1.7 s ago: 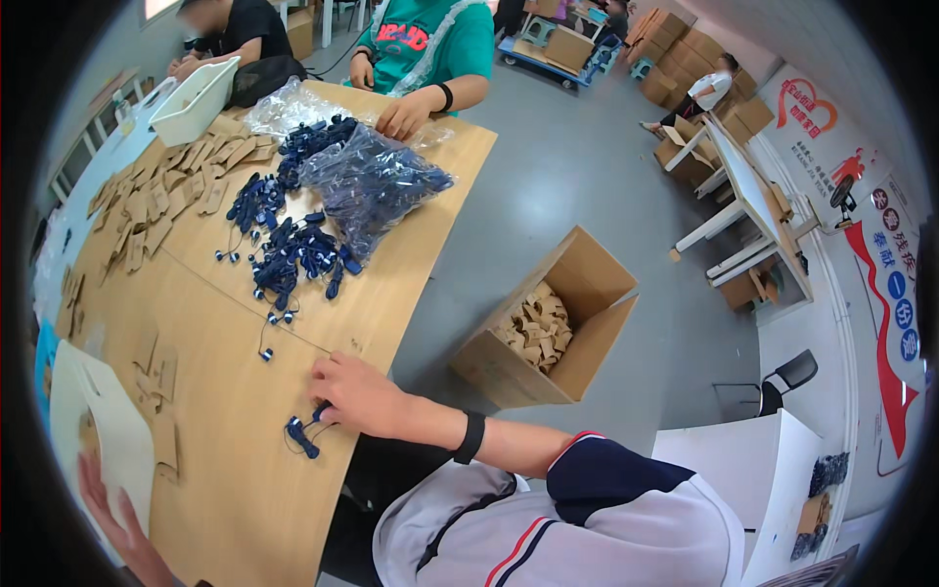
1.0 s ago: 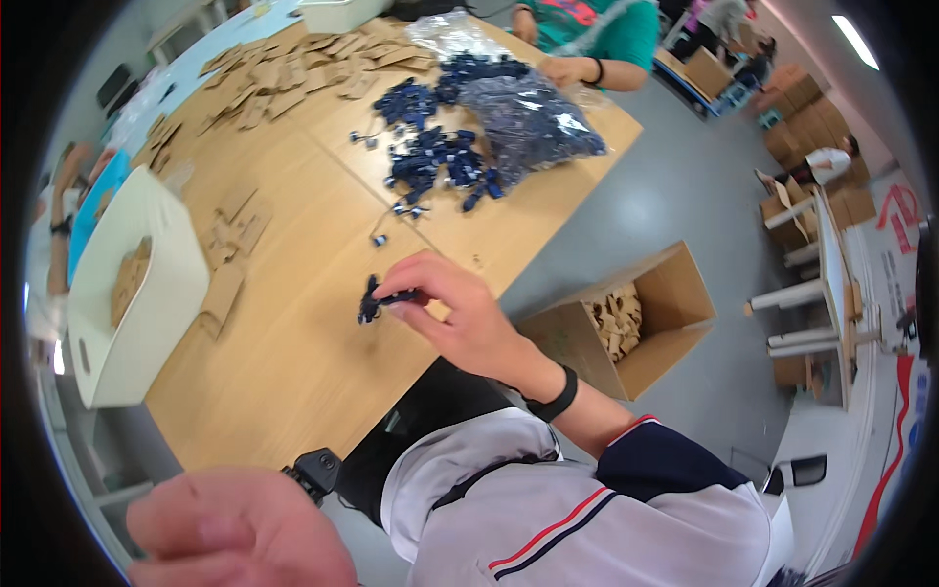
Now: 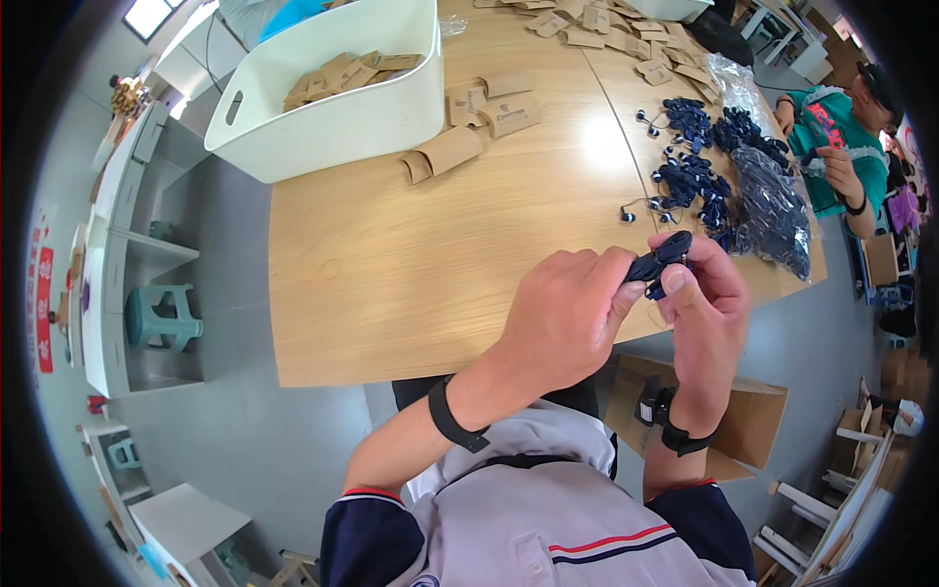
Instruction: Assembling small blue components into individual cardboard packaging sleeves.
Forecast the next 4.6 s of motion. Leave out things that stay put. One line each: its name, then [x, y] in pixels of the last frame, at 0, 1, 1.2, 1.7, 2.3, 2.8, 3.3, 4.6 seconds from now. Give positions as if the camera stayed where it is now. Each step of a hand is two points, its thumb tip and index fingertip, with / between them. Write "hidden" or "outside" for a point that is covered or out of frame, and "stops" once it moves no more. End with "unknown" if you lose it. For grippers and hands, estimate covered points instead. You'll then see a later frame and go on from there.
coiled blue earphones: [660, 260] [773, 247] [739, 278] [696, 250] [562, 305] [529, 299] [535, 293] hidden
brown cardboard sleeve: [453, 148] [563, 285] [605, 350] [558, 374] [546, 337] [526, 325] [527, 316] [501, 345]
left hand: [631, 285]/[623, 269] [590, 301]/[596, 273] [628, 370]/[632, 334] [594, 386]/[592, 365] [591, 350]/[576, 325] [568, 341]/[579, 313] [564, 329]/[571, 307] [526, 351]/[539, 335]
right hand: [662, 269]/[661, 238] [799, 248]/[775, 179] [774, 244]/[725, 206] [749, 215]/[677, 178] [579, 289]/[550, 241] [558, 297]/[536, 273] [558, 294]/[547, 262] [519, 347]/[499, 325]

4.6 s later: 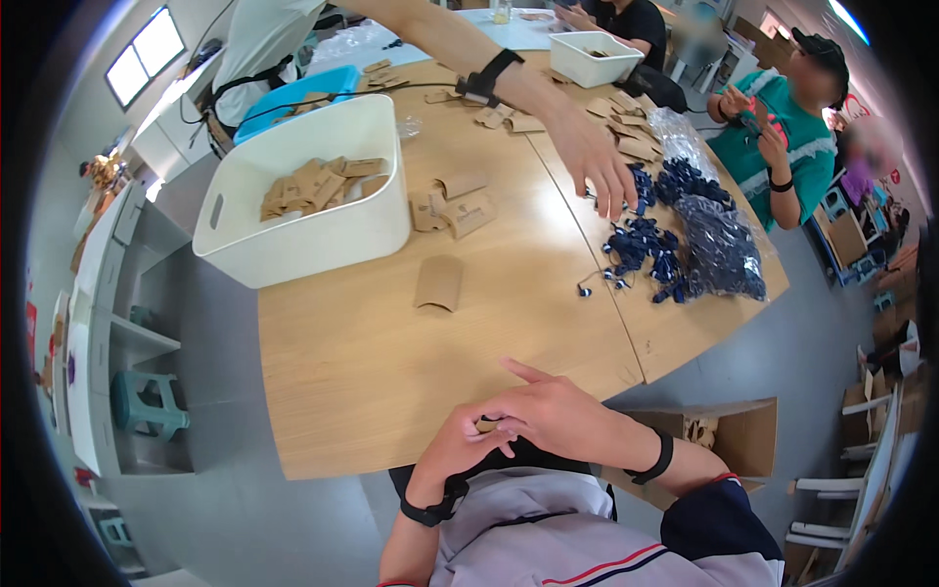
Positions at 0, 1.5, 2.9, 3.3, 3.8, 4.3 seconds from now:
brown cardboard sleeve: [489, 426] [533, 387] [577, 394] [574, 386] [541, 434] [531, 373]
left hand: [512, 428]/[521, 413] [526, 440]/[531, 438] [567, 440]/[566, 390] [555, 428]/[566, 411] [523, 443]/[527, 431] [533, 378]/[538, 366]
right hand: [504, 426]/[484, 409] [536, 419]/[529, 346] [544, 417]/[524, 389] [548, 403]/[534, 362] [555, 406]/[549, 392] [559, 390]/[552, 373]

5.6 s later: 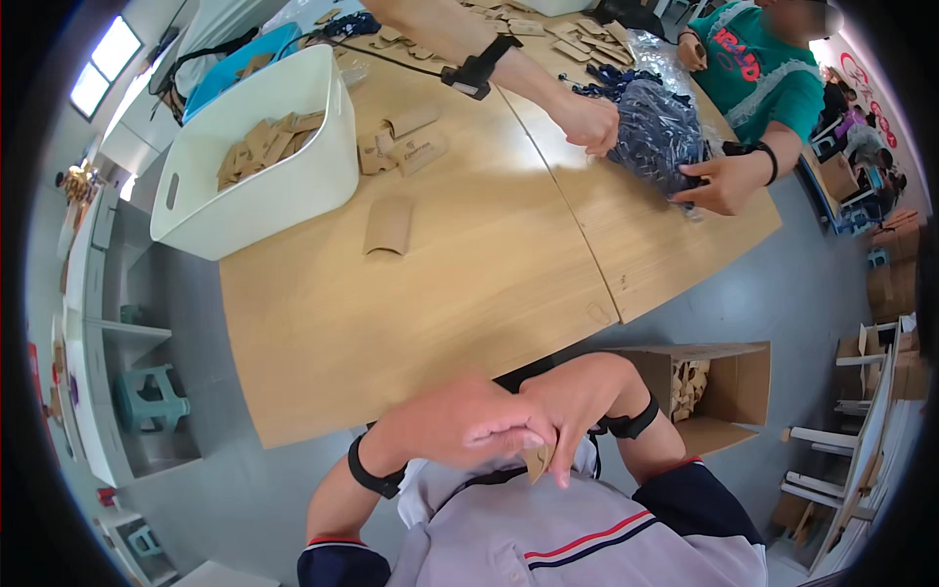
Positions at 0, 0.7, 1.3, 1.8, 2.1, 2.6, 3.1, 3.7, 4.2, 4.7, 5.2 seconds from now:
brown cardboard sleeve: [537, 459] [571, 416] [570, 402] [353, 303] [234, 123] hidden hidden hidden hidden hidden hidden
left hand: [530, 435]/[550, 431] [556, 416]/[556, 382] [547, 405]/[547, 383] [383, 350]/[309, 287] [246, 125]/[198, 94] [517, 153]/[485, 98] [475, 48]/[456, 44] [542, 79]/[520, 75] [549, 112]/[536, 89] [538, 96]/[515, 86] [555, 102]/[534, 95]
right hand: [560, 485]/[542, 460] [625, 390]/[559, 429] [635, 378]/[562, 424] [530, 353]/[535, 316] [547, 310]/[562, 291] [548, 309]/[564, 296] [544, 315]/[563, 306] [540, 314]/[560, 312] [547, 308]/[565, 309] [546, 308]/[562, 308] [548, 300]/[563, 302]

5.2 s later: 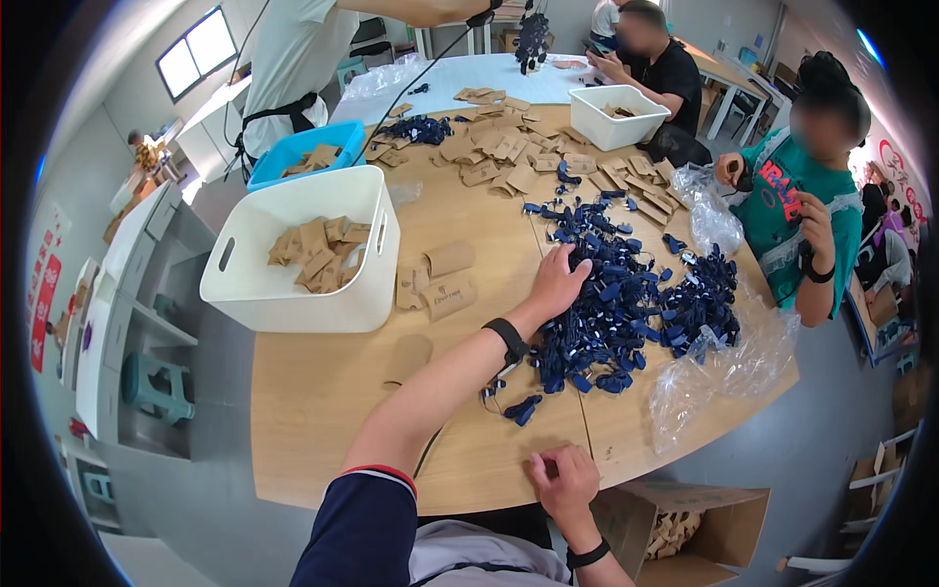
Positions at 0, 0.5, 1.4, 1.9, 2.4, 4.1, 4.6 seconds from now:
pile of blue earphones: [599, 301] [595, 303] [616, 313] [608, 320] [602, 320] [637, 308] [635, 305]
left hand: [586, 260]/[569, 245] [582, 270]/[562, 246] [590, 306]/[578, 294] [603, 203]/[601, 194] [580, 221]/[571, 204] [587, 342]/[563, 273] [467, 318]/[466, 283]
right hand: [534, 455]/[546, 460] [536, 457]/[546, 463] [532, 464]/[545, 468] [528, 471]/[541, 474] [528, 465]/[541, 470] [634, 394]/[672, 357] [614, 394]/[652, 352]

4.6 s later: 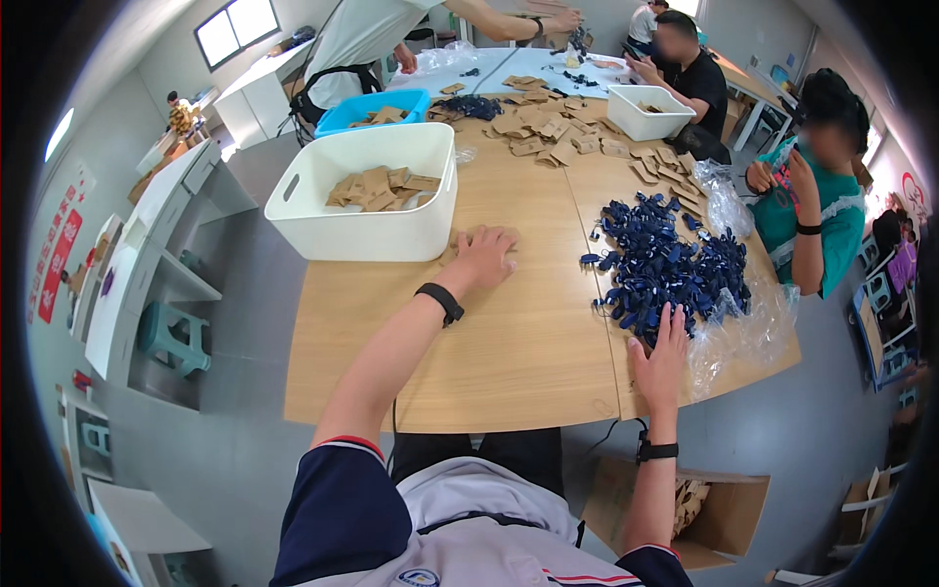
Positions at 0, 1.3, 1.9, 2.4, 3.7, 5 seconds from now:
pile of blue earphones: [656, 269] [642, 238] stops
bunch of brown cardboard sleeves: hidden [447, 125] [447, 125] [435, 120] [483, 112] [483, 112]
left hand: [510, 265]/[510, 236] [345, 317]/[334, 276] [351, 349]/[354, 337] [347, 349]/[351, 343] [351, 370]/[354, 359] [359, 276]/[363, 271]
right hand: [637, 341]/[671, 303] [506, 156]/[506, 144] [474, 148]/[466, 135] [434, 128]/[435, 116] [494, 131]/[491, 121] [435, 122]/[431, 112]

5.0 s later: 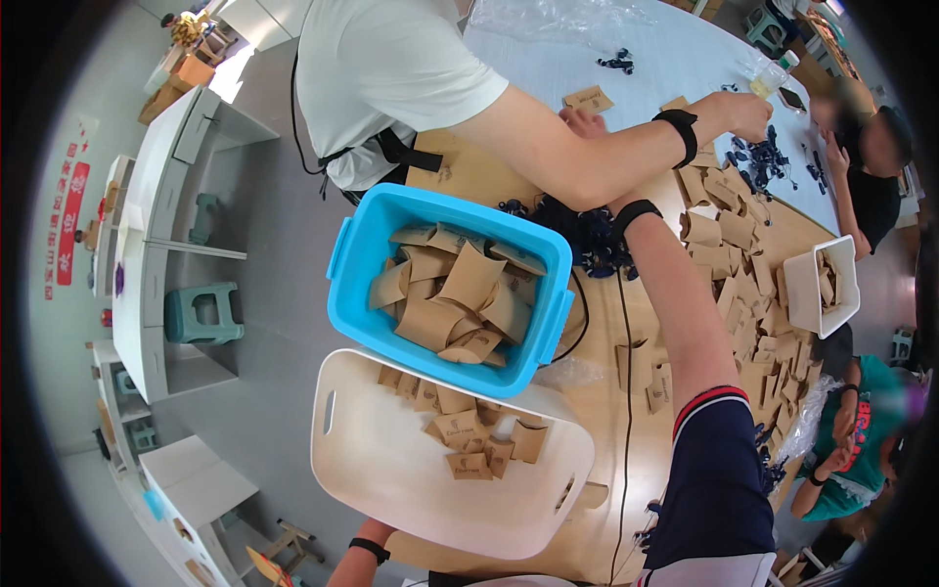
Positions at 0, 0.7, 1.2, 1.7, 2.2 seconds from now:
left hand: [443, 470]/[447, 454] [731, 115]/[731, 117] [484, 437]/[488, 422] [424, 466]/[421, 449] [431, 475]/[403, 434]
right hand: [558, 150]/[552, 121] [652, 159]/[647, 142] [696, 354]/[718, 299] outside/[684, 580] outside/[549, 573]

